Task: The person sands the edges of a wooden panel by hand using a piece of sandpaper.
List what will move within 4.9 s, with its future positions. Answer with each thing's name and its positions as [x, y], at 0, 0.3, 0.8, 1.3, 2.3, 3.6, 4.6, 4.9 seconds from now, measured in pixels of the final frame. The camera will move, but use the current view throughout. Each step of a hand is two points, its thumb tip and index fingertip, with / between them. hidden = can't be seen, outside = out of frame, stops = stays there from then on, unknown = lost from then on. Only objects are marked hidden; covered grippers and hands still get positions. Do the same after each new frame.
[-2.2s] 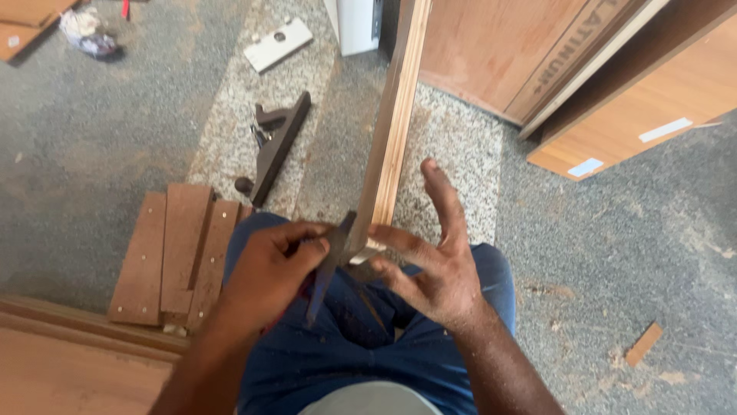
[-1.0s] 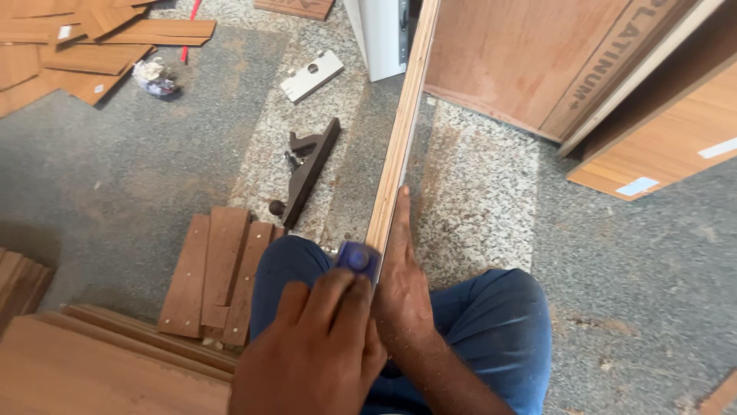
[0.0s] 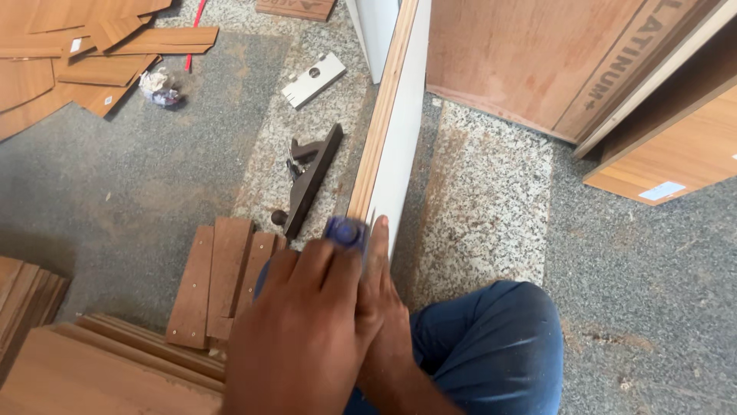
laminated plywood panel: [391, 138] [401, 137] [389, 135] [397, 121] [400, 134] [413, 191] [384, 272] [371, 272]
small blue and red block plane: [344, 239] [372, 148] outside [323, 90] [337, 265] [328, 317] [307, 363] [303, 348]
left hand: [367, 303]/[347, 264] [390, 197]/[367, 165] outside [314, 48]/[326, 61] [331, 270]/[331, 262] [317, 314]/[322, 306] [297, 358]/[302, 344] [292, 344]/[292, 330]
right hand: [332, 291]/[374, 228] [329, 291]/[367, 225] [359, 259]/[389, 212] [356, 236]/[401, 173] outside outside [407, 37]/outside [454, 93]/[508, 40]

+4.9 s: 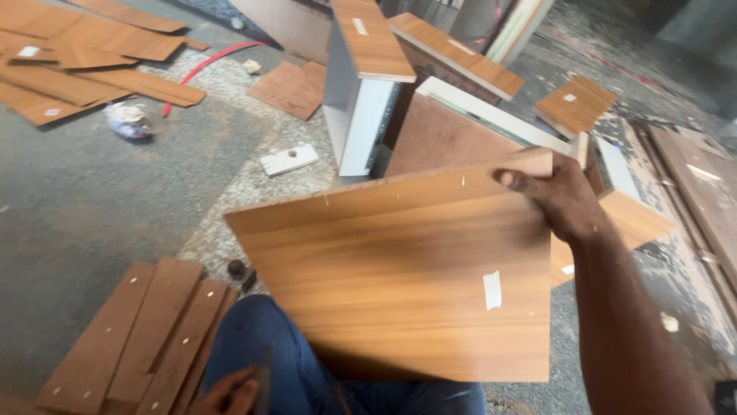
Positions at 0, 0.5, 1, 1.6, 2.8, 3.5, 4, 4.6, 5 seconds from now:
laminated plywood panel: [415, 271] [425, 282] [441, 290] [455, 293] [416, 281] [435, 280] [445, 279] [412, 263] [428, 264]
small blue and red block plane: [260, 386] [202, 353] [219, 304] [334, 275] [575, 302] [280, 256] [193, 250] [533, 277] outside
left hand: [252, 379]/[250, 368] [182, 336]/[200, 327] [205, 298]/[234, 278] [334, 298]/[323, 252] [552, 335]/[542, 263] [293, 261]/[289, 243] [206, 257]/[194, 260] [543, 259]/[503, 239] [730, 339]/[698, 276]
right hand: [498, 178]/[506, 169] [542, 235]/[551, 216] [570, 243]/[564, 228] [574, 247]/[568, 237] [603, 233]/[578, 234] [546, 242]/[538, 232] [540, 235]/[536, 224] [547, 222]/[558, 207] [546, 225]/[555, 212]

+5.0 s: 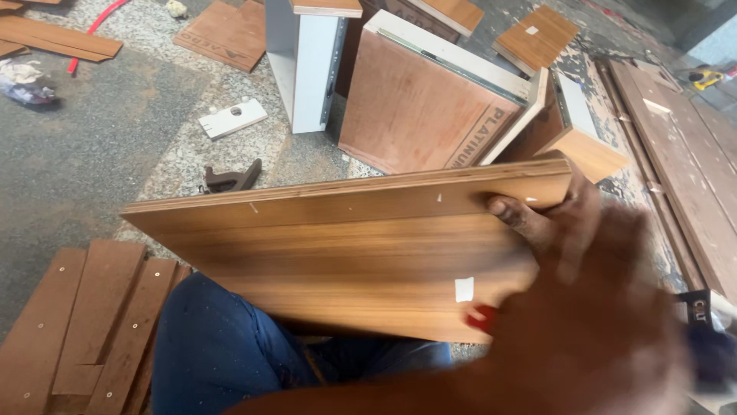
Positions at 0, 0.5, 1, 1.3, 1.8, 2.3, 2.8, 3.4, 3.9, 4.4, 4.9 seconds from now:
laminated plywood panel: [368, 248] [368, 240] [356, 240] [346, 240] [387, 246] [390, 249] [392, 254] [399, 258] [375, 253] [360, 228] [442, 169]
small blue and red block plane: [702, 363] [573, 277] [511, 274] [488, 293] [338, 258] [241, 246] [184, 250] [145, 271] [151, 275] [161, 239] [192, 77]
left hand: [696, 330]/[666, 255] [559, 266]/[522, 229] [509, 273]/[472, 239] [472, 293]/[444, 258] [352, 256]/[323, 239] [249, 258]/[226, 236] [190, 263]/[172, 243] [147, 259]/[145, 231] [146, 224]/[151, 224] [169, 195]/[166, 198] [282, 133]/[248, 46]
right hand: [499, 196]/[510, 179] [500, 186]/[515, 181] [502, 204]/[520, 168] [496, 203]/[519, 169] [494, 199]/[510, 170] [501, 202]/[502, 187] [505, 194]/[506, 184] [507, 180]/[501, 183] [516, 151]/[500, 162] [537, 115]/[525, 136] [709, 171]/[667, 134]

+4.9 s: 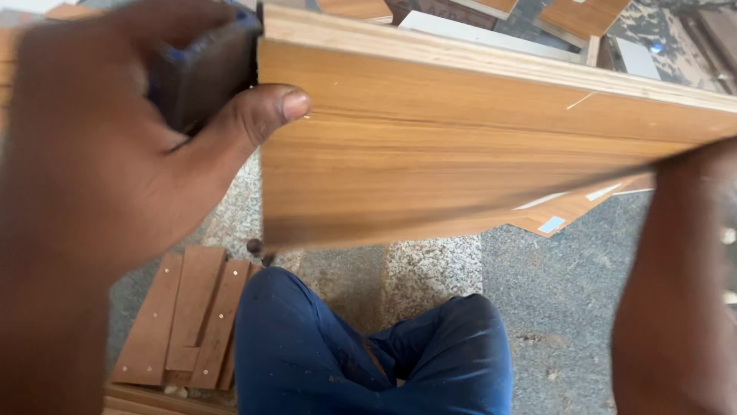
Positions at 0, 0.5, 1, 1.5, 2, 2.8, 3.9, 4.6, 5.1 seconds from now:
laminated plywood panel: [461, 138] [413, 225] [438, 188] [425, 175] [487, 186] [426, 199] [379, 195] [380, 189] [381, 186]
small blue and red block plane: [205, 75] [341, 206] [411, 136] [454, 44] [567, 41] [276, 351] [263, 353] [282, 332] [292, 330]
left hand: [279, 110]/[247, 44] [414, 201]/[380, 173] [451, 150]/[419, 138] [471, 71]/[448, 68] [585, 61]/[551, 60] [277, 288]/[296, 306] [257, 301]/[293, 316] [275, 296]/[298, 305] [289, 306]/[300, 304]
right hand: outside [561, 135]/[531, 127] [528, 139]/[503, 132] [311, 301]/[404, 207] [374, 234]/[454, 184] [439, 181]/[453, 125] [381, 145]/[407, 112] [341, 308]/[378, 235] [347, 298]/[367, 236]

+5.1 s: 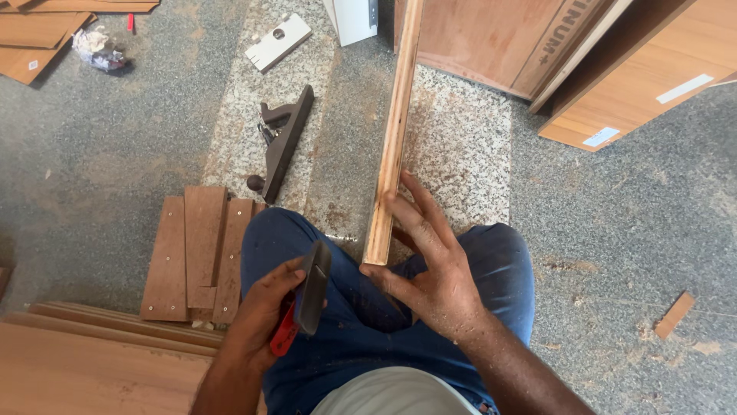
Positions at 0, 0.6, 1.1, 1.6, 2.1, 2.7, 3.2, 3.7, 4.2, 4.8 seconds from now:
laminated plywood panel: [397, 121] [408, 116] [395, 100] [412, 91] [408, 89] [401, 105] [399, 87] [383, 116] [398, 18] [389, 95]
small blue and red block plane: [309, 294] [319, 291] [354, 215] [371, 183] [386, 51] [370, 123] [355, 189] hidden hidden hidden
left hand: [302, 270]/[316, 263] [317, 287]/[316, 252] [372, 277]/[356, 235] [393, 242]/[376, 205] [399, 103]/[382, 82] [402, 46]/[376, 21] [378, 240]/[364, 205] [387, 49]/[368, 46] [399, 80]/[394, 84] outside
right hand: [363, 272]/[383, 194] [361, 245]/[434, 163] [354, 235]/[402, 162] [359, 231]/[376, 163] [343, 242]/[390, 162] [328, 235]/[381, 153] [348, 237]/[361, 180] [328, 210]/[388, 121] [334, 180]/[328, 123] [356, 191]/[405, 118]

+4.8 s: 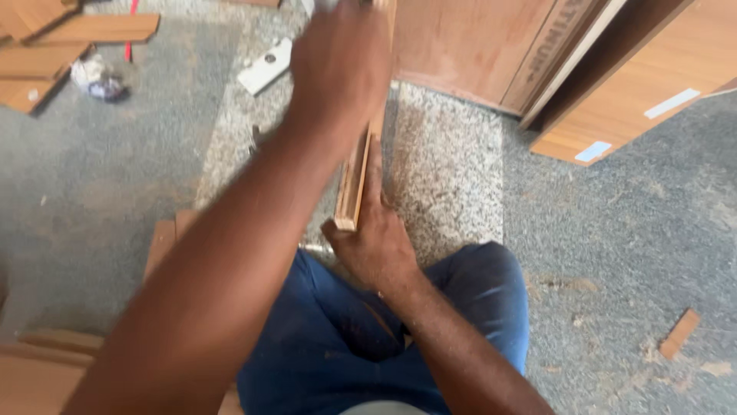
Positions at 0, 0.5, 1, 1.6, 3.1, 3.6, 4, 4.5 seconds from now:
laminated plywood panel: [368, 133] [393, 103] [383, 126] [389, 120] [384, 89] [394, 120] [398, 93] [392, 107]
small blue and red block plane: hidden [361, 186] hidden hidden [363, 175] [360, 175] [359, 174] [368, 117]
left hand: [382, 38]/[362, 35] [378, 244]/[357, 210] [390, 69]/[365, 60] [397, 15]/[384, 18] [383, 211]/[361, 187] [395, 35]/[368, 41] [379, 222]/[357, 191] [387, 38]/[365, 41]
right hand: [338, 229]/[387, 155] [355, 233]/[393, 165] [346, 217]/[397, 141] [340, 224]/[394, 142] [355, 234]/[369, 186] [342, 232]/[394, 155] [349, 229]/[365, 162] [340, 221]/[392, 147]

